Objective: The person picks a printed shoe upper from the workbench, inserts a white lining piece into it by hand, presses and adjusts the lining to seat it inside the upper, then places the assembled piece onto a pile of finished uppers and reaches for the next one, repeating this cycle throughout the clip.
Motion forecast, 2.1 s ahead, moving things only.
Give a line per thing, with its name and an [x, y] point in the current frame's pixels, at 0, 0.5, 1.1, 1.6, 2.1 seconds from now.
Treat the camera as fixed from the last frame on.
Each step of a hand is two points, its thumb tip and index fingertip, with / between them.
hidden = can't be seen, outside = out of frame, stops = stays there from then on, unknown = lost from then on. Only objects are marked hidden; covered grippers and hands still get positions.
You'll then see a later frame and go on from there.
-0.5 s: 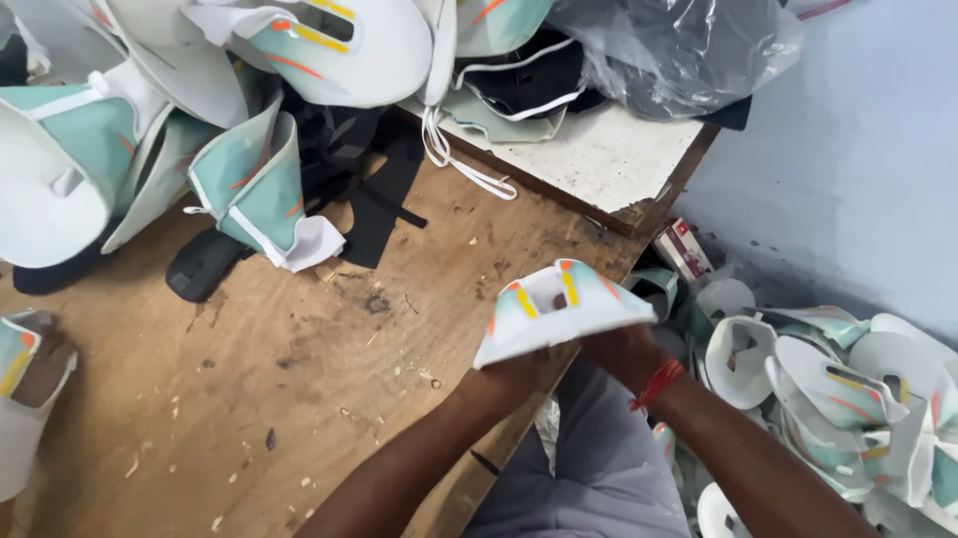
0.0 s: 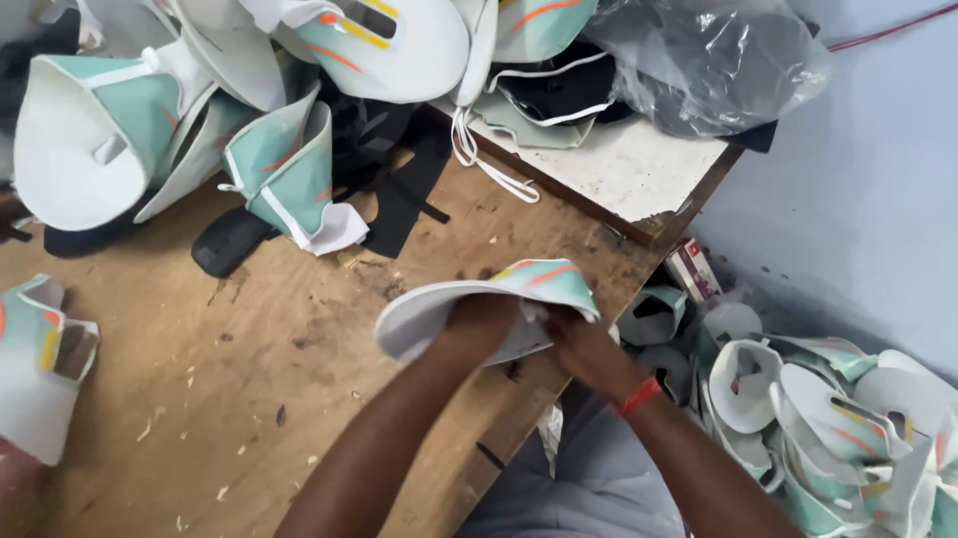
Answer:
left hand: [524, 308]/[530, 285] [545, 331]/[530, 275] [524, 316]/[523, 291] [527, 361]/[519, 316] [551, 372]/[548, 336]
right hand: [546, 326]/[537, 300] [541, 327]/[533, 308] [547, 326]/[534, 298] [534, 343]/[529, 317] [549, 298]/[544, 259]

